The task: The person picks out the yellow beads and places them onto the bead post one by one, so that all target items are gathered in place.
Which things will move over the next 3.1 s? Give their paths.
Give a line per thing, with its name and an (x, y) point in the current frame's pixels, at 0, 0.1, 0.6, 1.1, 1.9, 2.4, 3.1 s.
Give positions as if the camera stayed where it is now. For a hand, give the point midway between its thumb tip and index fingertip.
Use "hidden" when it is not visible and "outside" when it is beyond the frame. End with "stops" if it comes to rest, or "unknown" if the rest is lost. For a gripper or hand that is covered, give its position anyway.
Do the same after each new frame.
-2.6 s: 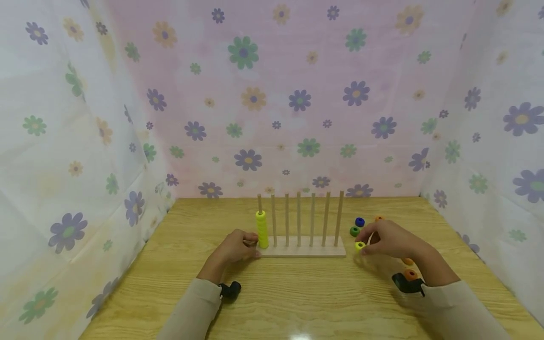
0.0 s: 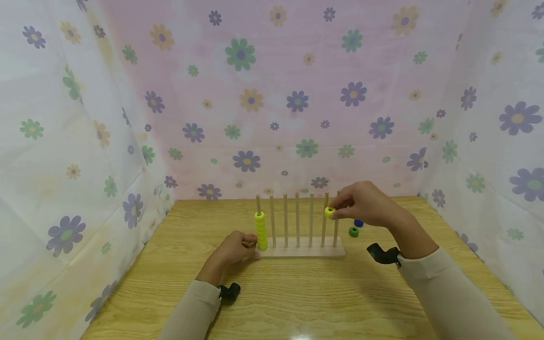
yellow bead: (330, 212) (328, 212) (317, 207) (306, 201) (274, 194) (263, 192) (258, 191)
right hand: (335, 215) (333, 214) (323, 210) (312, 204) (281, 197) (269, 195) (264, 194)

